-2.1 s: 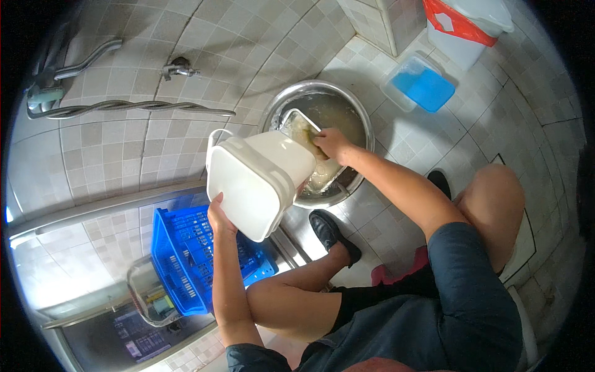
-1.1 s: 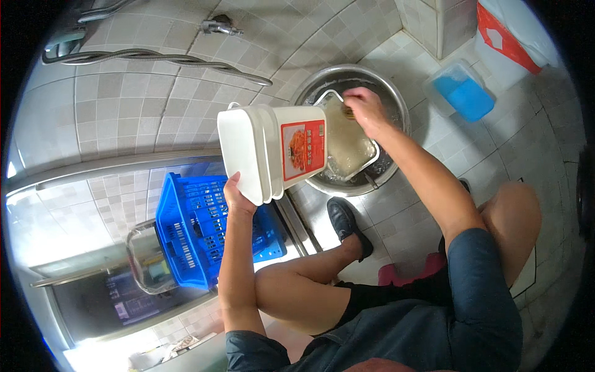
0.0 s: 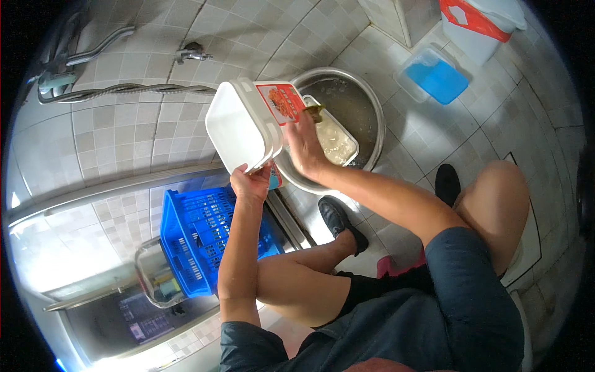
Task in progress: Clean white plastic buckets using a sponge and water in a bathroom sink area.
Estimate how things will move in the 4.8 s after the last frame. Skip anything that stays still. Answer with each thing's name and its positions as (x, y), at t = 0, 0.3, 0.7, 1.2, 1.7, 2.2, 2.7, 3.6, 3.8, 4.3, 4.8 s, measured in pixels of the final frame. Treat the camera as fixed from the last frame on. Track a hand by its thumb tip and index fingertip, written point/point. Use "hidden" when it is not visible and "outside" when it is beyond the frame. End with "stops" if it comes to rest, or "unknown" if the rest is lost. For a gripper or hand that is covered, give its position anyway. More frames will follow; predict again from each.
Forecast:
white square plastic bucket with red label: (253, 126) (268, 124) (267, 132) (273, 161) (268, 162) (255, 151) (287, 166) (299, 172) (303, 179) (316, 187) (304, 180)
yellow-green sponge: (313, 113) (335, 116) (352, 119) (349, 112) (308, 110) (312, 120) (299, 109) (272, 160) (270, 151) (284, 173) (349, 117)
left hand: (245, 164)/(251, 152) (249, 162)/(253, 149) (241, 165)/(250, 153) (242, 178)/(250, 169) (240, 181)/(244, 172) (236, 178)/(238, 168) (249, 175)/(246, 156) (314, 198)/(315, 193) (322, 204)/(323, 199) (334, 217)/(336, 212) (295, 205)/(295, 195)
right hand: (288, 123)/(291, 111) (327, 103)/(315, 114) (347, 121)/(352, 122) (346, 116)/(349, 120) (304, 121)/(310, 124) (298, 138)/(299, 128) (306, 111)/(295, 119) (284, 166)/(287, 163) (283, 163)/(281, 153) (289, 168)/(292, 168) (348, 111)/(347, 112)

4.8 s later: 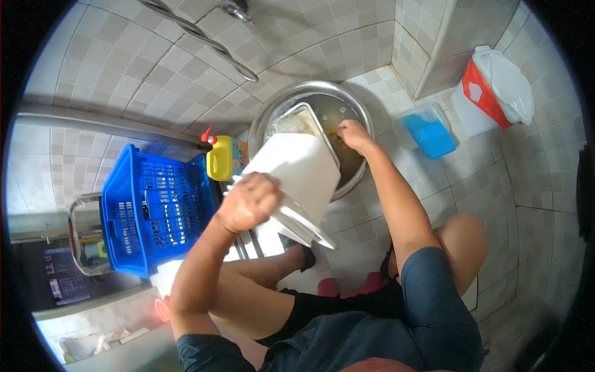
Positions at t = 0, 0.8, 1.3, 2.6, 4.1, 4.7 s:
white square plastic bucket with red label: (290, 184) (237, 153) (237, 116) (248, 116) (245, 120) (287, 111)
yellow-green sponge: (337, 139) (289, 123) (275, 120) (291, 92) (316, 153) (316, 153)
left hand: (271, 207)/(278, 196) (199, 161)/(200, 157) (207, 152)/(214, 144) (219, 149)/(232, 144) (227, 156)/(236, 161) (249, 152)/(234, 136)
right hand: (338, 132)/(336, 133) (295, 115)/(286, 113) (254, 154)/(261, 118) (288, 111)/(291, 103) (319, 109)/(326, 108) (329, 138)/(336, 123)

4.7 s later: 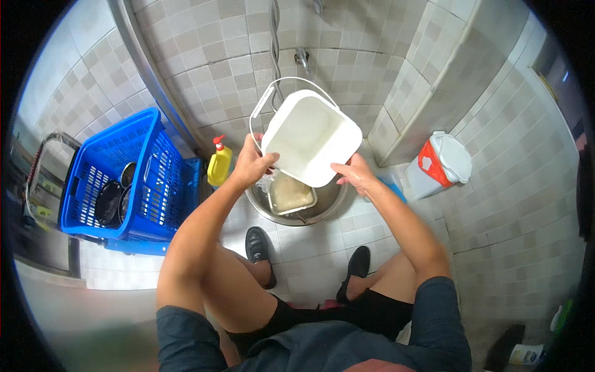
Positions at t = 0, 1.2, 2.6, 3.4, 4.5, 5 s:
white square plastic bucket with red label: (310, 138) (340, 120) (341, 169) (337, 171) (354, 157) (368, 153)
left hand: (275, 155)/(263, 142) (296, 144)/(289, 123) (316, 133)/(311, 156) (306, 133)/(310, 149) (303, 154)/(309, 161) (296, 156)/(294, 162)
right hand: (331, 164)/(333, 158) (369, 151)/(377, 133) (386, 142)/(379, 155) (387, 157)/(376, 163) (394, 163)/(393, 143) (403, 159)/(398, 159)

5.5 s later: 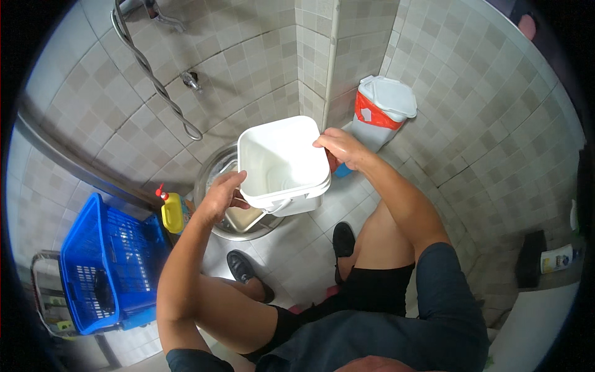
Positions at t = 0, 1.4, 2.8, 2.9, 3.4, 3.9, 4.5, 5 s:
white square plastic bucket with red label: (284, 165) (277, 165) (267, 165) (264, 165) (260, 166) (264, 166) (265, 169) (276, 198)
white square plastic lid: (393, 97) (398, 97) (377, 131) (367, 129) (352, 135) (330, 166) (310, 188) (298, 158)
left hand: (244, 171)/(250, 178) (242, 174)/(244, 177) (236, 174)/(236, 174) (235, 175)/(235, 175) (232, 178)/(229, 175) (238, 179)/(234, 174) (249, 182)/(246, 174) (249, 183)/(250, 181)
right hand: (316, 142)/(317, 144) (387, 105)/(383, 111) (417, 151)/(417, 145) (415, 146)/(414, 140) (408, 144)/(406, 137) (395, 154)/(391, 146) (375, 162)/(371, 156) (360, 160)/(348, 152)

